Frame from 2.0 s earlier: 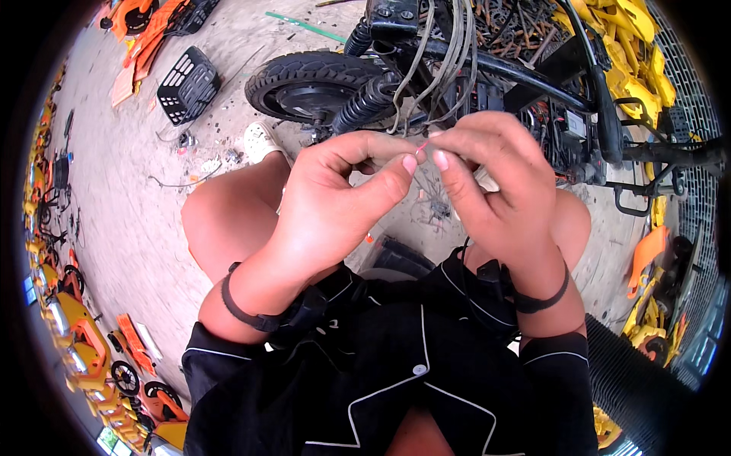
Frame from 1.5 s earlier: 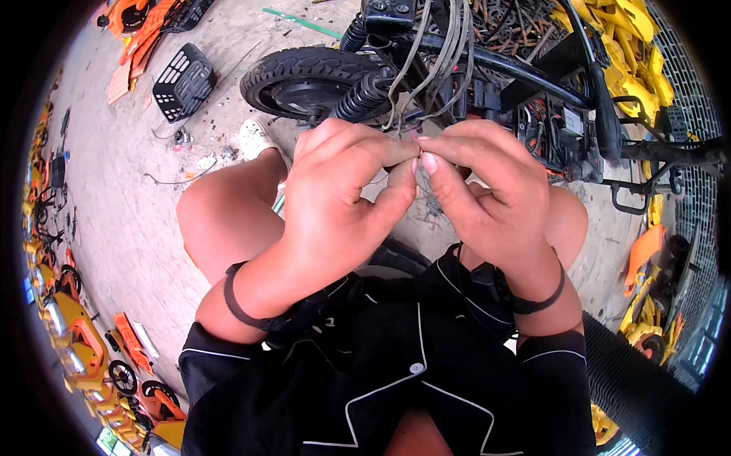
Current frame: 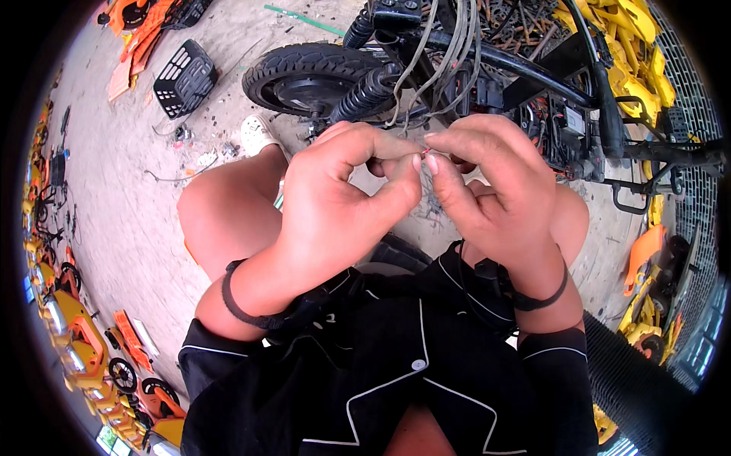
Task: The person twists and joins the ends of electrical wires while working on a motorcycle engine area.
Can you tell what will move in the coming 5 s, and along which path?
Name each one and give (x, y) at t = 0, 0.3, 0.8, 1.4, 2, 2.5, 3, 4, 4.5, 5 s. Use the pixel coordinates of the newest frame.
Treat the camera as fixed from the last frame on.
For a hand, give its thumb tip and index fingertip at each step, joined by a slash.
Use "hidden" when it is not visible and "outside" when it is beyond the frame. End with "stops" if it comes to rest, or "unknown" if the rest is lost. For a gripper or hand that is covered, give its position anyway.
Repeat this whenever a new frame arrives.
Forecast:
thin red electrical wire: (424, 152) (423, 155) (429, 168) (430, 168) (424, 153) (423, 156) (433, 165) (412, 153) (419, 150) (445, 152)
left hand: (405, 169)/(408, 160) (404, 168)/(407, 163) (405, 180)/(411, 175) (405, 182)/(414, 174) (396, 166)/(404, 154) (404, 169)/(410, 157) (400, 176)/(413, 168) (396, 164)/(399, 151) (404, 162)/(407, 152) (420, 187)/(421, 183)
right hand: (433, 162)/(433, 143) (433, 165)/(439, 152) (436, 174)/(440, 163) (432, 174)/(447, 167) (439, 162)/(443, 144) (434, 163)/(435, 152) (436, 164)/(444, 159) (445, 193)/(467, 179) (431, 163)/(427, 144) (477, 137)/(458, 123)

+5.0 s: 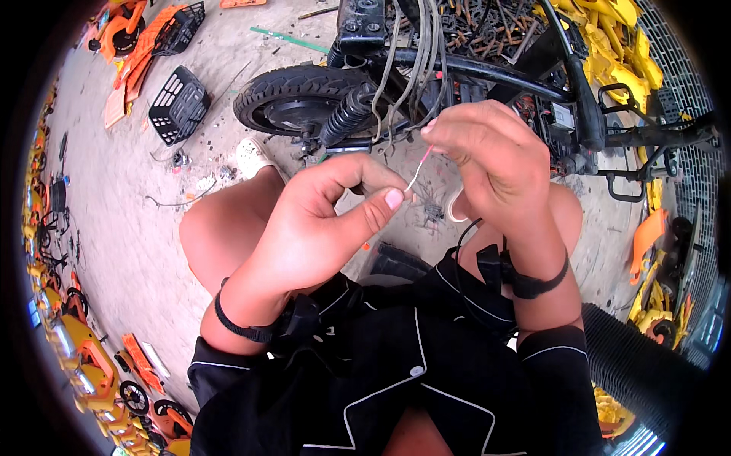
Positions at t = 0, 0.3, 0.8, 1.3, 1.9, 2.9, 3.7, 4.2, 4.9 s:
thin red electrical wire: (421, 164) (410, 176) (411, 177) (406, 185) (397, 167) (398, 168) (398, 176) (397, 177) (399, 182)
left hand: (400, 200)/(401, 196) (398, 197)/(409, 194) (401, 203)/(417, 199) (400, 210)/(413, 200) (386, 190)/(401, 175) (384, 192)/(393, 177) (380, 191)/(384, 180) (379, 199)/(387, 188) (378, 200)/(386, 189)
right hand: (453, 146)/(431, 135) (436, 160)/(418, 153) (430, 167)/(422, 158) (415, 177)/(403, 166) (392, 180)/(387, 156) (412, 184)/(415, 168) (409, 187)/(406, 167) (411, 191)/(410, 176) (417, 189)/(415, 172)

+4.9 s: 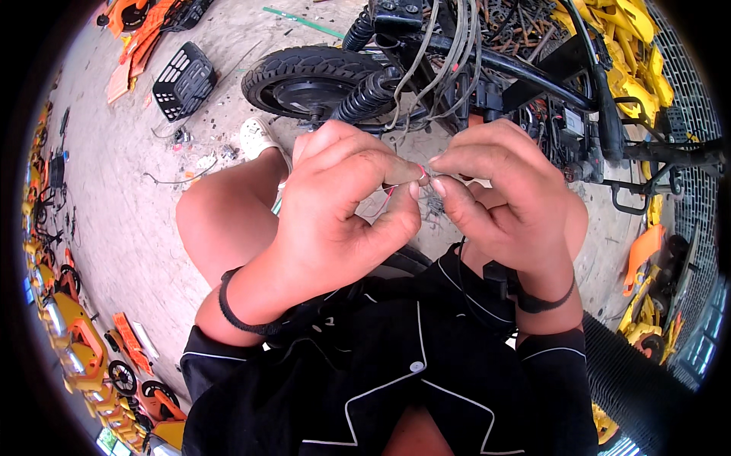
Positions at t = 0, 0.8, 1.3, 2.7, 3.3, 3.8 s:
thin red electrical wire: (421, 172) (424, 170) (427, 172) (427, 181) stops
right hand: (439, 182)/(441, 163) (435, 182)/(441, 170) (439, 186)/(451, 171) (436, 183)/(445, 178) (447, 182)/(447, 167) (444, 189)/(444, 173)

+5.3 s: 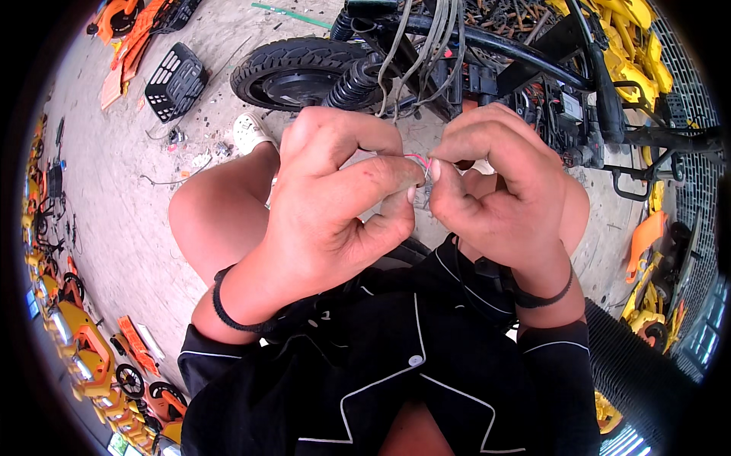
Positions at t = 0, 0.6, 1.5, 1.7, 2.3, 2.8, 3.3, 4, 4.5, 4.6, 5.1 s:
thin red electrical wire: (423, 161) (420, 141) (413, 116) (418, 122) (431, 145) (421, 133) (421, 158) (422, 149) (415, 163) (419, 156) (412, 148)
left hand: (384, 189)/(404, 175) (392, 173)/(404, 159) (383, 177)/(398, 165) (383, 182)/(399, 170) (393, 188)/(405, 183) (398, 180)/(408, 166) (407, 190)/(417, 169) (404, 176)/(407, 167) (405, 183)/(417, 182) (405, 181)/(420, 177) (405, 177)/(416, 156)
right hand: (434, 170)/(442, 156) (440, 165)/(431, 131) (430, 157)/(432, 146) (435, 152)/(439, 139) (474, 109)/(479, 103) (449, 157)/(445, 139) (432, 151)/(425, 132) (437, 145)/(435, 131) (430, 163)/(418, 140) (431, 158)/(421, 133) (424, 166)/(428, 143)

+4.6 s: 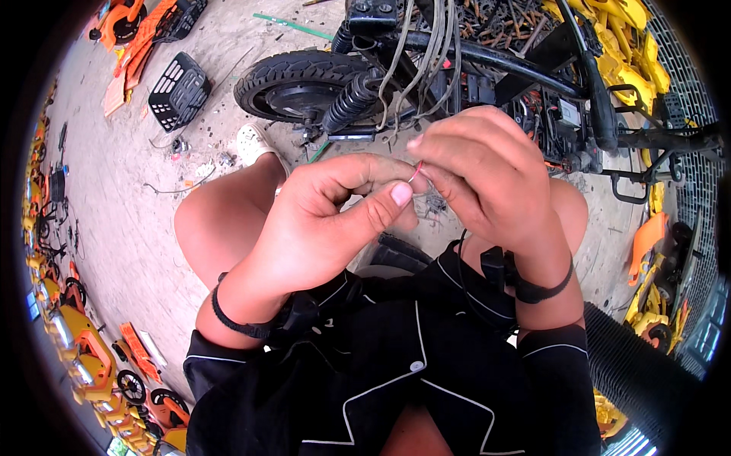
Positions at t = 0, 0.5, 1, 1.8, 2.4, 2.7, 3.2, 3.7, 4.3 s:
thin red electrical wire: (418, 169) (411, 161) (403, 158) (411, 176) (440, 206) (410, 167) (418, 163) (419, 165) (403, 152)
left hand: (405, 193)/(420, 189) (406, 189)/(415, 169) (396, 192)/(400, 176) (389, 190)/(399, 184) (397, 228)/(414, 223) (386, 190)/(392, 185) (406, 188)/(409, 175) (412, 191)/(424, 182) (403, 176)/(411, 163)
right hand: (430, 170)/(419, 147) (423, 178)/(426, 157) (419, 177)/(422, 165) (419, 180)/(425, 168) (456, 129)/(463, 118) (447, 154)/(455, 151) (427, 163)/(419, 148) (435, 160)/(419, 146) (425, 171)/(426, 121)

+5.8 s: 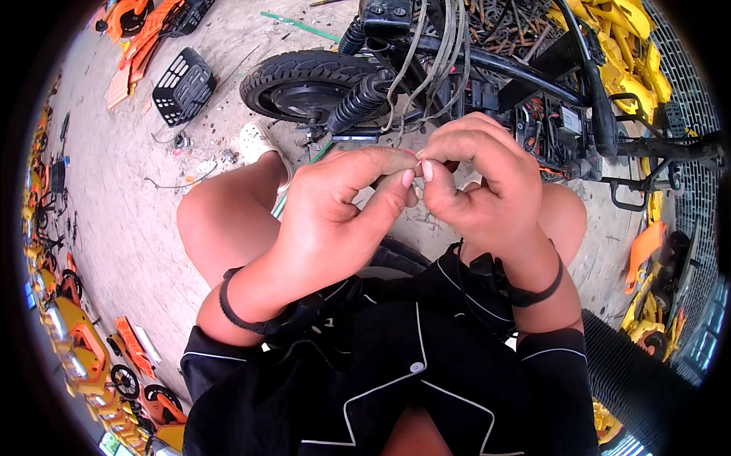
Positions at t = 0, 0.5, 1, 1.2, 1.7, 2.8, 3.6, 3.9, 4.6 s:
thin red electrical wire: (417, 166) (426, 162) (425, 156) (428, 162) (437, 166) (418, 144) (416, 151) (417, 154) (411, 142)
left hand: (408, 180)/(415, 170) (417, 184)/(427, 172) (418, 180)/(430, 164) (421, 186)/(437, 171) (424, 195)/(437, 194) (411, 172)/(429, 167) (405, 186)/(412, 165) (406, 187)/(414, 170) (404, 174)/(418, 159)
right hand: (418, 168)/(429, 158) (464, 153)/(470, 146) (451, 168)/(445, 149) (444, 164)/(429, 143) (459, 158)/(437, 142) (448, 154)/(439, 131) (426, 173)/(434, 160) (427, 175)/(434, 164) (425, 168)/(424, 152)

